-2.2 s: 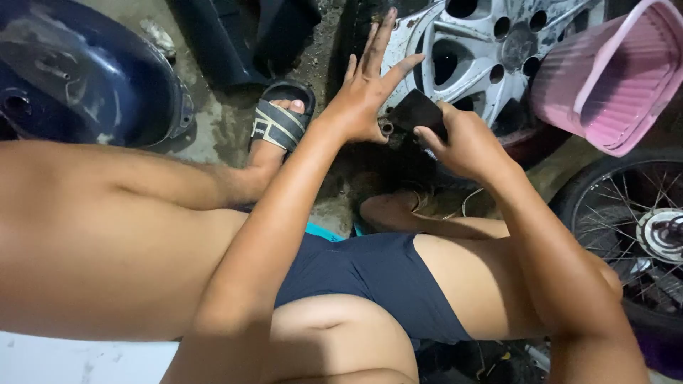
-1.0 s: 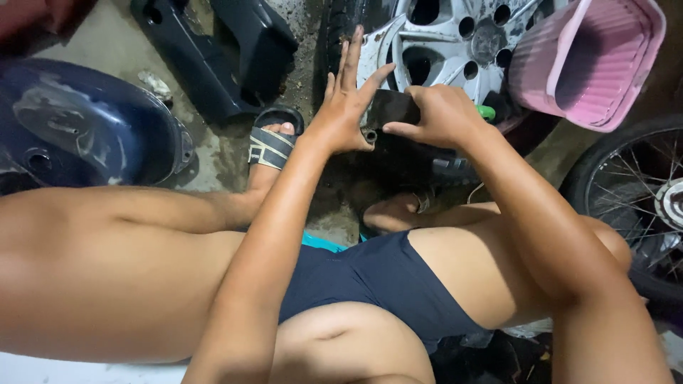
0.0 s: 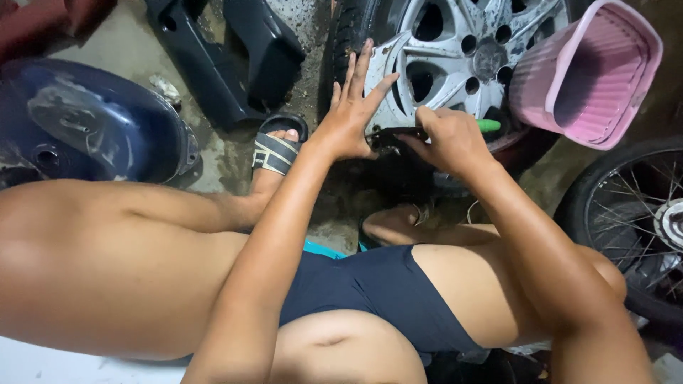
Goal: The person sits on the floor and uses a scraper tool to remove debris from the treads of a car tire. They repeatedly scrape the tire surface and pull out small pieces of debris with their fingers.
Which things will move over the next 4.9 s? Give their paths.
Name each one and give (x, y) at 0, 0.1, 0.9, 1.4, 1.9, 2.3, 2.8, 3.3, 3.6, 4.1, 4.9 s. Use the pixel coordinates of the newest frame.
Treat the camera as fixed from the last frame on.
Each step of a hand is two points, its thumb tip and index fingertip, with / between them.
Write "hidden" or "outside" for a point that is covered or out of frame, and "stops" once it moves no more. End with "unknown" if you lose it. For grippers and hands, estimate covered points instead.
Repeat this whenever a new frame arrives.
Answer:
green-handled metal scraper: (416, 133) (415, 135) (413, 129) (409, 127) (412, 117) (412, 120) (413, 124) (411, 124) (404, 121) (400, 111) (395, 106)
right hand: (403, 137)/(429, 125) (402, 138)/(429, 126) (399, 139)/(426, 126) (398, 140)/(422, 124) (397, 135)/(410, 122) (397, 137)/(416, 125) (400, 140)/(426, 125) (397, 139)/(420, 122) (395, 140)/(415, 119) (391, 133)/(417, 112) (385, 128)/(421, 109)

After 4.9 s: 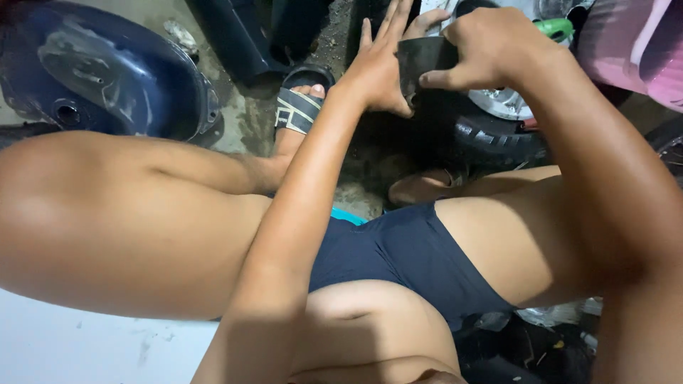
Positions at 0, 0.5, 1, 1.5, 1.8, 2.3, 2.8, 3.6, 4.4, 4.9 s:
green-handled metal scraper: (440, 55) (502, 42) (531, 90) (506, 117) (489, 132) (479, 159) (524, 163) (517, 190) (464, 132) (467, 117)
curved metal bracket: (429, 29) (425, 50) (438, 46) (454, 34) (427, 48) (427, 48) (425, 36) (416, 145) (443, 126) (437, 84)
left hand: (415, 110)/(441, 16) (411, 115)/(441, 10) (477, 86)/outside (474, 79)/(467, 80) (402, 62)/(393, 59) (408, 37)/(384, 33) (436, 32)/(419, 36) (432, 89)/(410, 92) (481, 85)/(451, 84) (438, 127)/(423, 93)
right hand: (426, 82)/(470, 59) (482, 50)/(494, 62) (509, 99)/(511, 98) (487, 126)/(488, 120) (475, 135)/(468, 137) (472, 171)/(476, 144) (516, 174)/(502, 172) (510, 201)/(506, 157) (450, 130)/(471, 99) (462, 99)/(461, 96)

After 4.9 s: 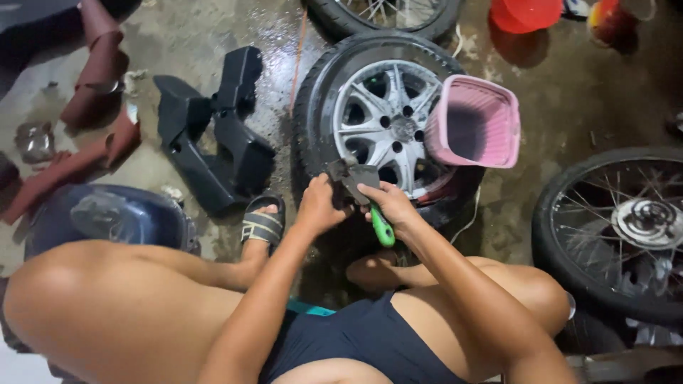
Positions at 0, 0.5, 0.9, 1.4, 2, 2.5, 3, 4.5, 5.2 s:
green-handled metal scraper: (369, 198) (372, 200) (380, 211) (400, 230) (392, 235) (386, 233) (381, 228) (362, 240) (349, 234)
curved metal bracket: (341, 181) (322, 187) (341, 194) (343, 199) (344, 200) (343, 200) (341, 198) (331, 214) (328, 212)
left hand: (353, 209)/(337, 190) (331, 192)/(332, 185) (349, 197)/(343, 189) (349, 200)/(349, 197) (353, 195)/(354, 192) (349, 192)/(349, 181) (350, 194)/(350, 180) (327, 218)/(329, 208) (333, 223)/(332, 208)
right hand: (357, 186)/(363, 188) (367, 196)/(368, 189) (391, 223)/(384, 200) (416, 248)/(399, 230) (403, 249)/(389, 236) (404, 247)/(388, 235) (395, 244)/(379, 229) (370, 256)/(353, 235) (363, 250)/(348, 227)

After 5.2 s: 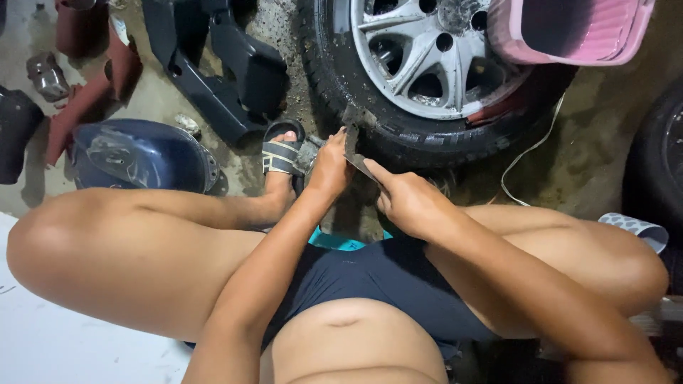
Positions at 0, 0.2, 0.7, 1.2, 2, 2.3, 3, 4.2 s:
green-handled metal scraper: (369, 172) (366, 167) (368, 169) (364, 170) (368, 169) (366, 155) (383, 161) (374, 162)
right hand: (385, 192)/(369, 162) (384, 190)/(369, 158) (388, 199)/(373, 160) (387, 197)/(371, 164) (386, 210)/(370, 169) (383, 186)/(372, 153) (390, 181)/(383, 167) (382, 189)/(374, 162)

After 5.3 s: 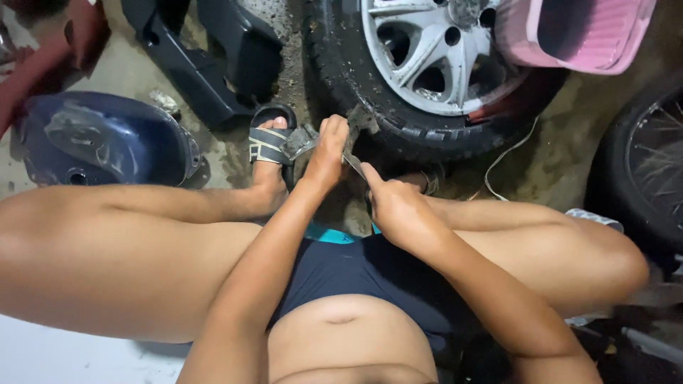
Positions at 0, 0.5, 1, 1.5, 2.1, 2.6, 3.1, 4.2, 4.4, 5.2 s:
green-handled metal scraper: (359, 167) (357, 166) (358, 156) (396, 164) (392, 171) (387, 183) (396, 191) (385, 185) (389, 178) (391, 183)
curved metal bracket: (348, 138) (348, 135) (339, 132) (339, 122) (350, 128) (351, 128) (353, 133) (351, 125) (350, 125) (348, 133)
left hand: (348, 159)/(351, 125) (359, 147)/(351, 133) (349, 141)/(350, 131) (345, 136)/(340, 127) (356, 145)/(350, 131) (352, 149)/(356, 123) (346, 161)/(351, 129) (344, 154)/(347, 126) (348, 147)/(348, 127) (345, 152)/(349, 134)
right hand: (380, 197)/(367, 167) (383, 194)/(368, 164) (367, 180)/(362, 157) (392, 175)/(385, 153) (394, 186)/(392, 159) (381, 206)/(373, 174) (389, 208)/(376, 176) (388, 215)/(383, 174) (395, 205)/(384, 173) (402, 201)/(393, 172)

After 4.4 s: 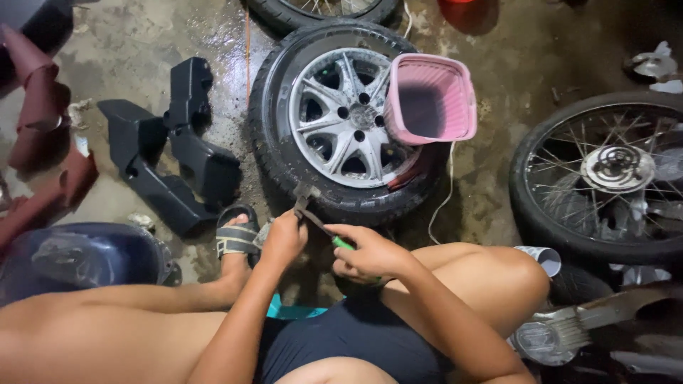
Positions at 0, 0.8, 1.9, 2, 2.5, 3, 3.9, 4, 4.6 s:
green-handled metal scraper: (331, 236) (334, 240) (363, 220) (366, 221) (352, 217) (339, 218) (357, 158) (354, 179) (349, 207)
curved metal bracket: (300, 207) (299, 213) (265, 190) (264, 189) (253, 186) (270, 195) (279, 192) (282, 193) (300, 204)
left hand: (301, 224)/(299, 209) (299, 228)/(301, 214) (271, 194)/(268, 211) (271, 193)/(269, 212) (259, 190)/(260, 209) (274, 200)/(272, 214) (282, 204)/(278, 201) (284, 205)/(283, 204) (299, 216)/(295, 218)
right hand: (339, 255)/(328, 233) (344, 251)/(335, 232) (377, 221)/(367, 217) (382, 227)/(370, 221) (367, 222)/(358, 216) (350, 220)/(343, 216) (384, 182)/(367, 162) (377, 194)/(364, 177) (357, 214)/(350, 205)

